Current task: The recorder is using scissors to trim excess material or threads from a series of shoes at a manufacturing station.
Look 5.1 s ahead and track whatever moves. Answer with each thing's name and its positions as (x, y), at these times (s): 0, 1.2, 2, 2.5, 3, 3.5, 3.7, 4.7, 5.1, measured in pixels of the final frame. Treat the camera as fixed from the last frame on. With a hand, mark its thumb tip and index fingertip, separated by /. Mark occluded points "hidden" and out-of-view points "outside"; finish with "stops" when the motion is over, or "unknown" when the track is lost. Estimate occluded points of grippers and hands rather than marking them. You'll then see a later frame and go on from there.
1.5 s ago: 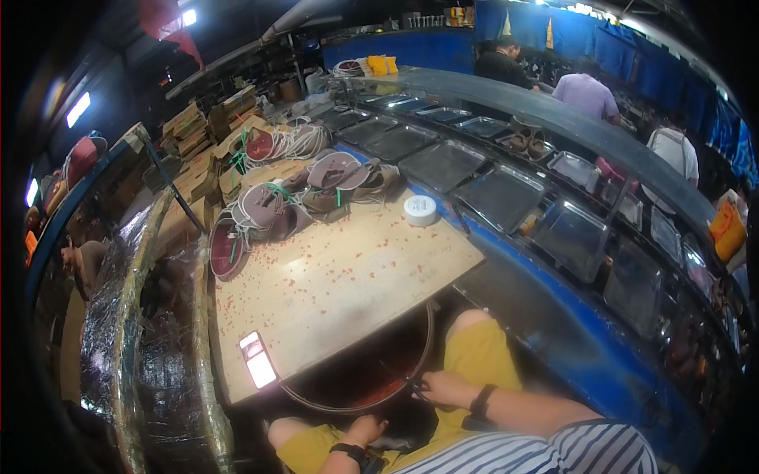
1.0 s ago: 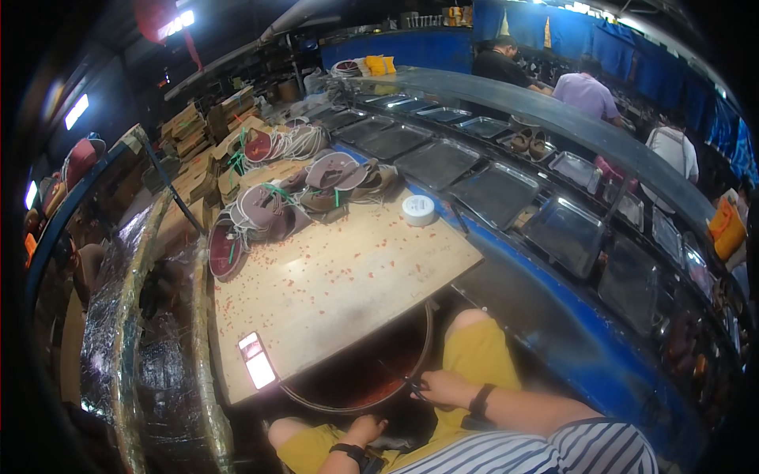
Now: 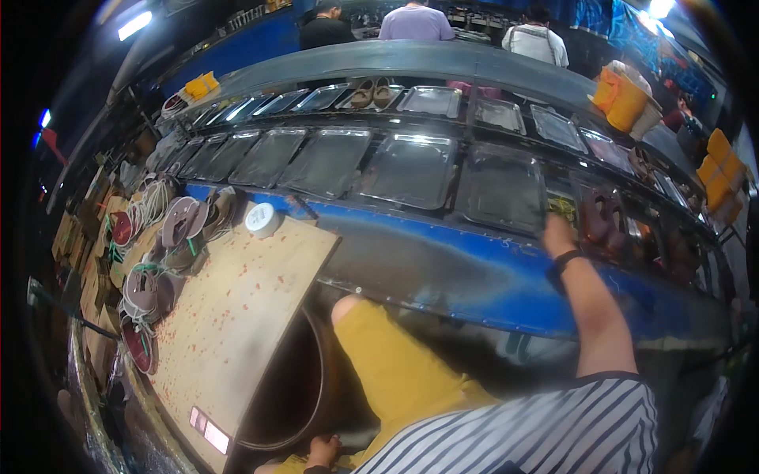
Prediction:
dark metal scissors: hidden (301, 400) (320, 384) (298, 422) (313, 405) (332, 433) (331, 435) (351, 373) (345, 379)
pair of mauve shoes with orange soles: (602, 219) (245, 384) (266, 417) (279, 459) (284, 462) (246, 462) (251, 455) outside hidden
left hand: (336, 435)/(336, 437) (294, 438)/(289, 430) (274, 426)/(283, 428) (288, 461)/(290, 451) (282, 459)/(290, 450) (248, 452)/(255, 442) (260, 447)/(269, 439) outside unknown
right hand: (547, 225)/(547, 222) (314, 377)/(308, 370) (329, 406)/(327, 382) (308, 439)/(316, 416) (320, 419)/(334, 399) (348, 446)/(351, 421) (345, 448)/(348, 423) (352, 385)/(359, 373) (349, 389)/(354, 377)

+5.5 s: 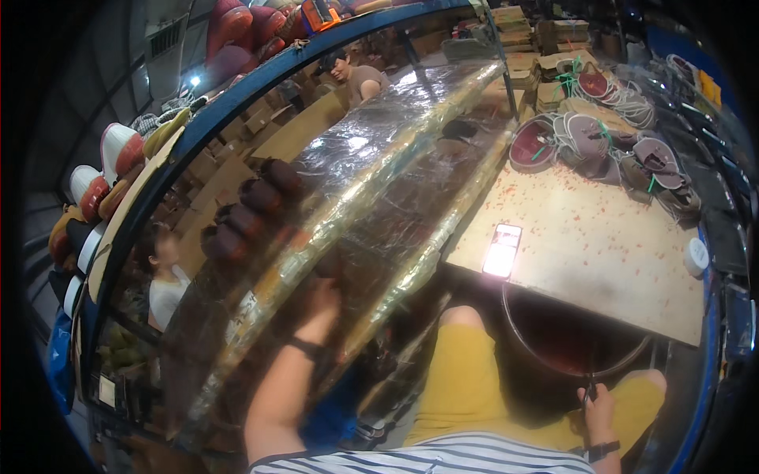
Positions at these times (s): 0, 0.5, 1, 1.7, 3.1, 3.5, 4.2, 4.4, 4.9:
left hand: (333, 288)/(330, 280) (534, 388)/(533, 385) (522, 378)/(516, 377) stops

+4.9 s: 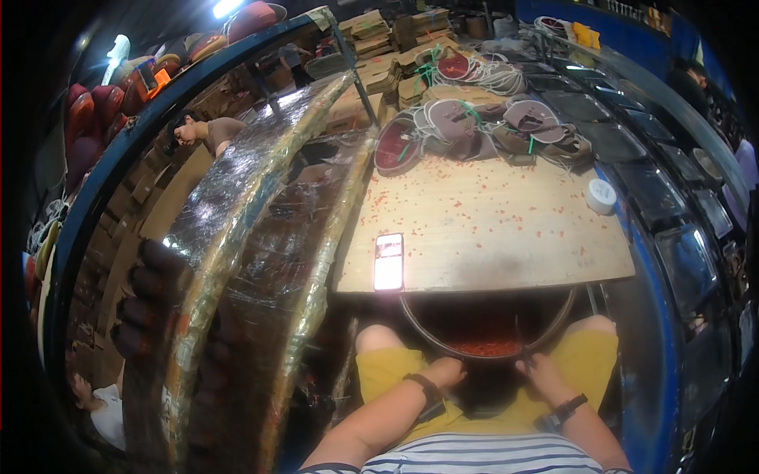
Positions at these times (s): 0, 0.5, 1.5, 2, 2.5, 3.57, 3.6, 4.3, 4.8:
dark metal scissors: (524, 351) (534, 350) hidden hidden hidden (517, 357) (522, 352) (509, 353) (511, 364)
pair of brown shoes with orange soles: hidden hidden hidden hidden hidden (486, 304) (488, 308) (449, 355) (436, 343)
left hand: (466, 373)/(460, 371) (465, 374)/(459, 370) (435, 367)/(431, 365) (445, 368)/(440, 365) (454, 350)/(453, 349) (490, 314)/(475, 320) (488, 315)/(473, 321) (437, 357)/(448, 354) (426, 332)/(441, 334)

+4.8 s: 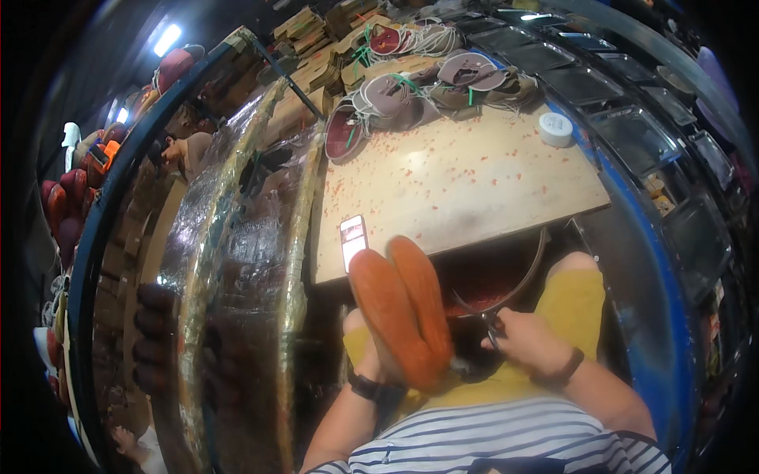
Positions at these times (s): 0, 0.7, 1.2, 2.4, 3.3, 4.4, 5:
dark metal scissors: (487, 319) (485, 335) (501, 324) (574, 289) hidden (471, 336) (479, 308)
pair of brown shoes with orange soles: (402, 312) (403, 299) (413, 283) hidden hidden (261, 178) (261, 178)
pair of mauve shoes with orange soles: hidden hidden hidden hidden (727, 358) (453, 267) (430, 314)
left hand: (390, 304)/(406, 303) (399, 293)/(415, 295) (409, 288)/(406, 285) (407, 275)/(405, 275) (434, 318)/(433, 316) (459, 283)/(446, 288) (417, 313)/(429, 311)
right hand: (482, 342)/(504, 326) (482, 354)/(503, 338) (497, 348)/(518, 334) (576, 308)/(587, 295) (715, 371)/(721, 369) (492, 333)/(491, 323) (473, 326)/(494, 313)

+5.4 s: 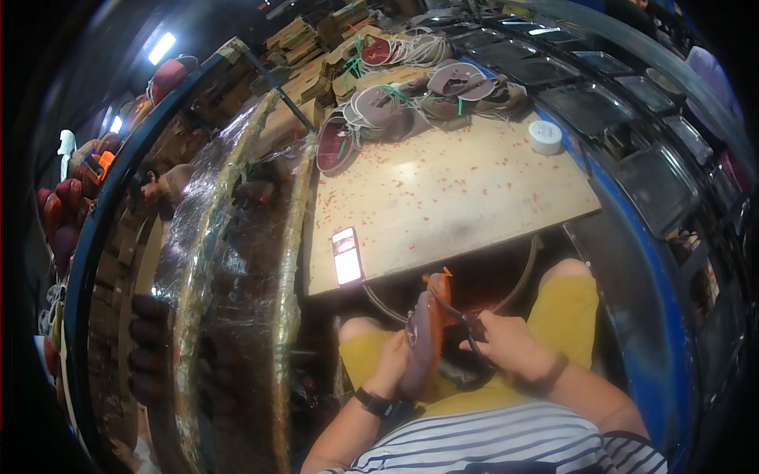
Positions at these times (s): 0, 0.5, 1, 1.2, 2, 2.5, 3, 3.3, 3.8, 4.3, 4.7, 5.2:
dark metal scissors: (467, 322) (481, 317) (478, 340) (471, 355) (518, 322) (512, 326) (513, 313) (498, 316) (499, 306) stops
pair of mauve shoes with orange soles: (426, 333) (424, 342) (397, 311) (399, 310) (415, 298) hidden hidden hidden hidden hidden hidden hidden
left hand: (410, 336)/(422, 333) (410, 342)/(421, 339) (393, 304)/(410, 302) (396, 309)/(408, 307) (441, 352)/(419, 344) (216, 412)/(210, 410) (244, 364)/(242, 363) (430, 325)/(432, 324) (459, 346)/(454, 345) stops
right hand: (461, 346)/(483, 328) (477, 335)/(499, 328) (478, 363)/(501, 345) (471, 376)/(490, 355) (509, 333)/(523, 327) (505, 337)/(519, 331) (503, 323)/(516, 323) (495, 321)/(507, 323) stops

